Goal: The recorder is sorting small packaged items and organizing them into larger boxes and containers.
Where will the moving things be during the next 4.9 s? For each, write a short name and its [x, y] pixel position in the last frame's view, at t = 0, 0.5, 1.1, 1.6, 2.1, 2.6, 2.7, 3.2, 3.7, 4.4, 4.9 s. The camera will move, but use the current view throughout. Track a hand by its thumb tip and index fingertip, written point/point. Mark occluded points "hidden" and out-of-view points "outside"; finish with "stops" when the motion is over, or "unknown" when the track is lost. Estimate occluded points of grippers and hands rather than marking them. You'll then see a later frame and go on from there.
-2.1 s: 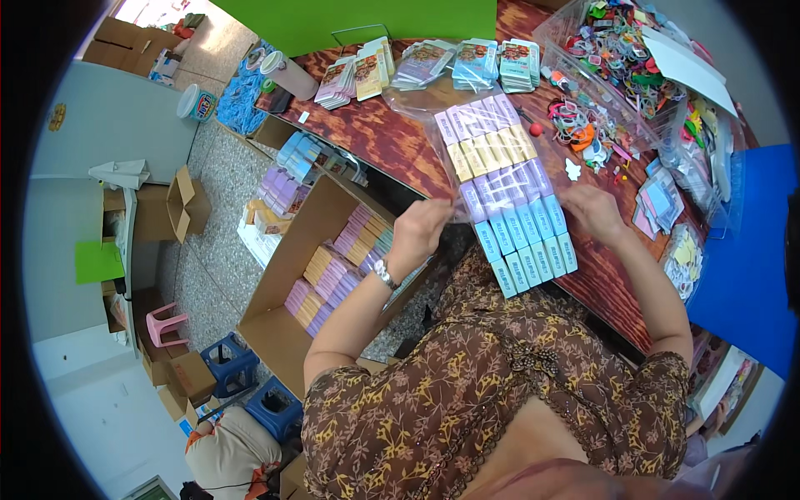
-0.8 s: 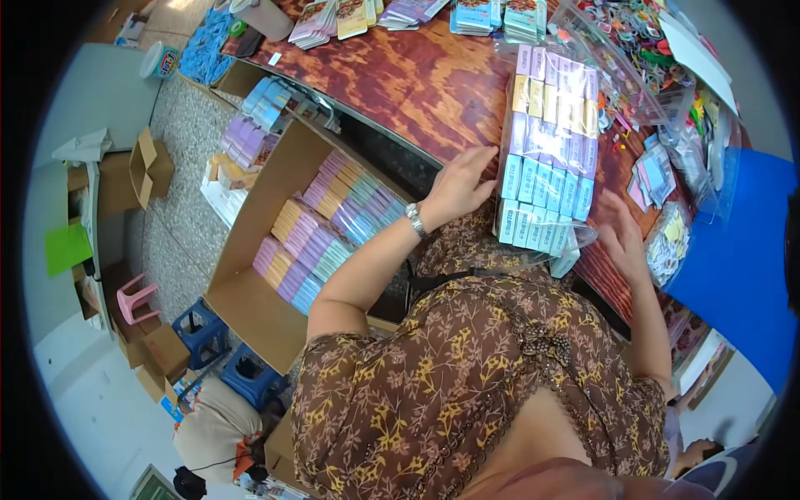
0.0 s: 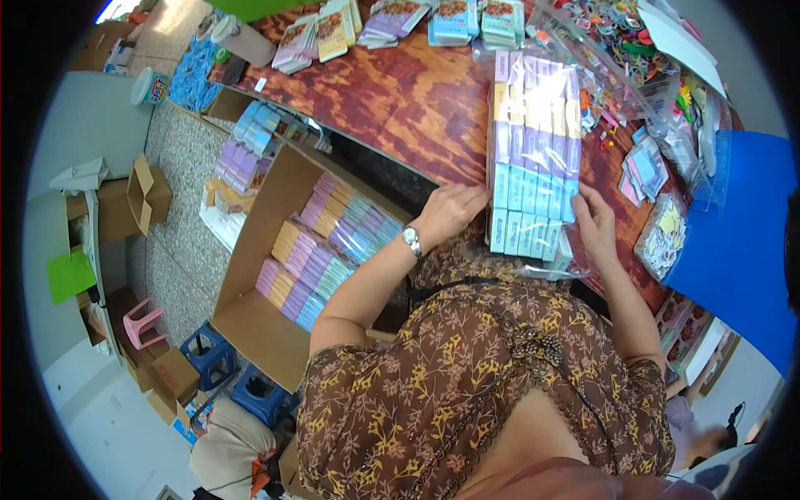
display pack of pastel boxes: [535, 152] [533, 157] [533, 157] [533, 157] [530, 165] [519, 157] [519, 157] [520, 150] [523, 154] [516, 152] [518, 159]
clear plastic bag: [535, 135] [532, 138] [521, 163] [521, 169] [523, 172] [523, 166] [527, 167] [536, 169] [529, 179] [519, 166] [520, 173]
left hand: [474, 206]/[488, 189] [476, 197]/[483, 190] [448, 253]/[459, 246] [445, 255]/[461, 245] [460, 247]/[467, 243] [448, 233]/[453, 228] [467, 241]/[475, 215] [530, 245]/[557, 209] [492, 283]/[522, 256] [472, 230]/[476, 183] [490, 191]/[474, 145]
right hand: [575, 198]/[573, 182] [576, 195]/[577, 199] [555, 246]/[561, 244] [559, 244]/[557, 246] [544, 276]/[562, 240] [551, 263]/[561, 239] [558, 261]/[567, 242] [548, 288]/[546, 285] [551, 300]/[547, 287] [534, 188]/[555, 144] [557, 185]/[556, 149]

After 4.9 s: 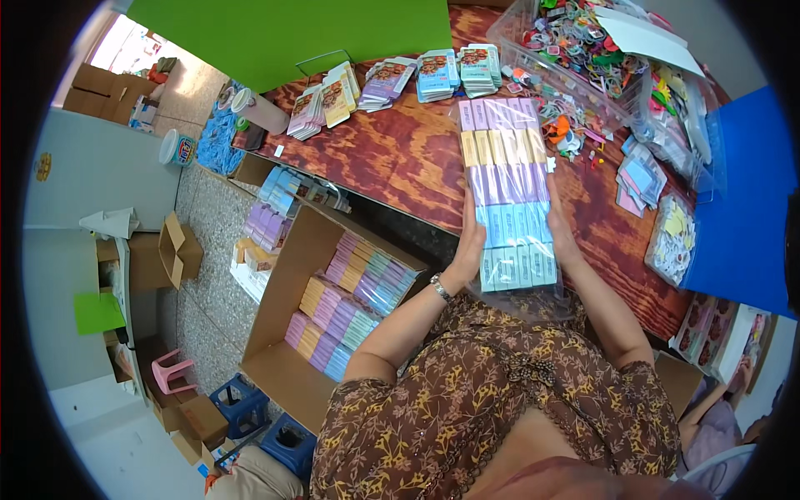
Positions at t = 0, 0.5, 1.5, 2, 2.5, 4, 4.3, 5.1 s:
display pack of pastel boxes: [509, 192] [534, 171] [559, 162] [557, 182] stops
clear plastic bag: [511, 205] [545, 195] [560, 128] [560, 107] [561, 98] [537, 76] [529, 98] [530, 104]
left hand: [484, 226]/[468, 187] [428, 122]/[475, 130] [454, 86]/[486, 66] [447, 85]/[447, 83] [440, 84]/[474, 74] outside outside [391, 0]/outside
right hand: [549, 210]/[546, 177] [574, 107]/[543, 125] [703, 82]/[628, 3] outside/[599, 17] outside outside outside outside

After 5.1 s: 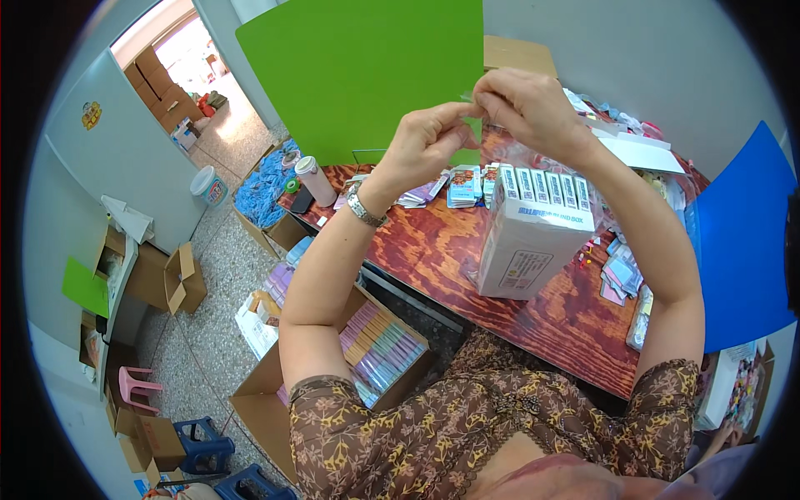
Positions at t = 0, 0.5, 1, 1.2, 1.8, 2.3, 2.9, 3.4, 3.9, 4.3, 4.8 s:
clear plastic bag: [534, 206] [530, 202] [539, 199] [535, 201] [561, 176] [542, 220] [537, 230] [539, 231] [537, 230] [537, 227] [532, 231]
left hand: [464, 131]/[481, 114] [442, 126]/[452, 111] [447, 120]/[459, 111] [440, 120]/[451, 108] [552, 236]/[565, 190] [548, 228]/[545, 207] [541, 219]/[525, 160] [526, 219]/[539, 164] [562, 186]/[572, 152] [557, 172]/[558, 161] [568, 192]/[573, 186]
right hand: [483, 99]/[483, 93] [692, 75]/[685, 66] [598, 433]/[599, 431] [630, 263]/[617, 247] [566, 95]/[565, 89] [569, 147]/[570, 141] [564, 240]/[559, 227] [549, 259]/[543, 248] [541, 254]/[540, 245] [544, 254]/[543, 246] [538, 261]/[538, 255]

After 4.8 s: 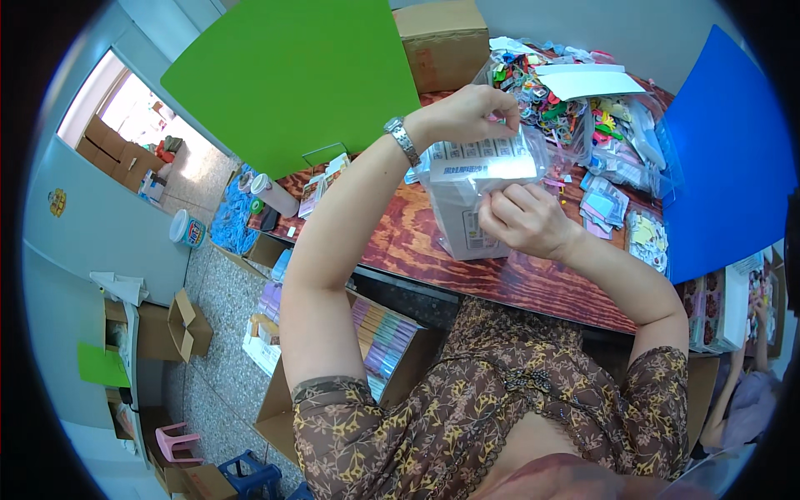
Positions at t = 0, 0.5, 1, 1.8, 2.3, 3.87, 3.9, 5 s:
display pack of pastel boxes: [479, 191] [479, 191] [479, 191] [482, 181] [470, 177] [483, 170] [482, 170] [476, 162]
clear plastic bag: [482, 185] [482, 184] [485, 181] [479, 179] [463, 178] [487, 168] [486, 166] [473, 163]
left hand: [512, 135]/[517, 129] [496, 122]/[513, 101] [510, 119]/[508, 116] [413, 170]/[400, 177] [405, 211]/[408, 217] [475, 183]/[450, 129] [473, 180]/[443, 126] [371, 170]/[350, 135]
right hand: [497, 215]/[494, 209] [497, 212]/[493, 206] [502, 217]/[492, 206] [505, 212]/[492, 200] [499, 203]/[487, 189] [549, 131]/[542, 126] [561, 126]/[553, 117] [545, 136]/[525, 88]

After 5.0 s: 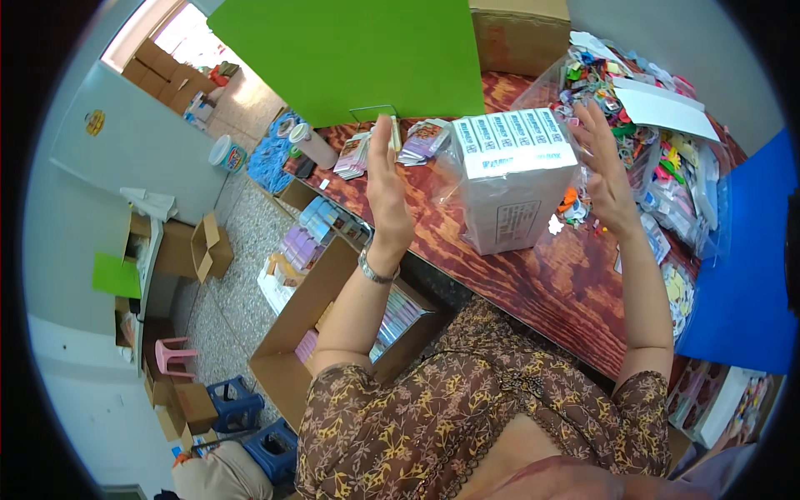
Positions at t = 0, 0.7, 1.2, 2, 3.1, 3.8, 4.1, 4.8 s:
display pack of pastel boxes: [514, 179] [509, 192] [407, 287] [321, 367] [371, 319] [377, 316] [373, 319] [365, 328]
clear plastic bag: [510, 179] [509, 191] [407, 286] [323, 366] [371, 319] [377, 316] [373, 319] [365, 328]
left hand: [393, 169]/[382, 119] [447, 154]/[451, 127] [325, 314]/[404, 288] [302, 390]/[324, 380] [383, 341]/[378, 338] [422, 331]/[415, 332] [422, 333]/[414, 330] [374, 306]/[372, 307]
right hand: [597, 176]/[590, 107] [535, 200]/[520, 106] [466, 334]/[439, 378] [396, 359]/[369, 384] [427, 314]/[394, 321] [446, 318]/[414, 317] [443, 321]/[413, 313] [422, 330]/[399, 323]

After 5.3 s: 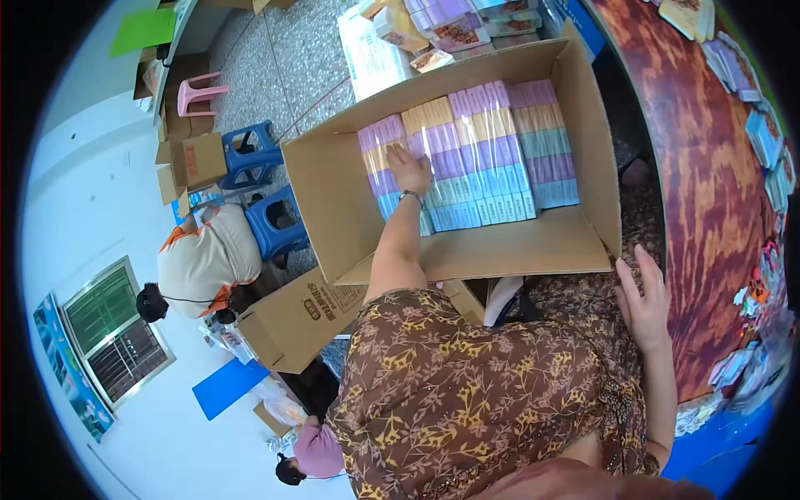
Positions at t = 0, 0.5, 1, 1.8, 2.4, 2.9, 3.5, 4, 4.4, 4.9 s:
stack of mint green cards: [779, 179] [779, 179] [779, 179] [779, 179] [776, 162] [782, 169] [778, 167] [775, 166] [776, 152] [744, 277]
left hand: [427, 155]/[399, 141] [427, 156]/[407, 140] [442, 159]/[410, 142] [752, 168]/[746, 142] [766, 171]/[762, 135] [772, 167]/[772, 133] [770, 161]/[768, 127] [767, 167]/[760, 122] [769, 154]/[766, 118] [724, 258]/[758, 246]
right hand: [626, 287]/[622, 262] [620, 287]/[613, 257] [613, 267]/[622, 249] [665, 311]/[668, 289] [658, 333]/[669, 317] [660, 339]/[672, 325] [656, 344]/[668, 330] [653, 342]/[665, 324] [658, 339]/[667, 319] [714, 318]/[730, 311]

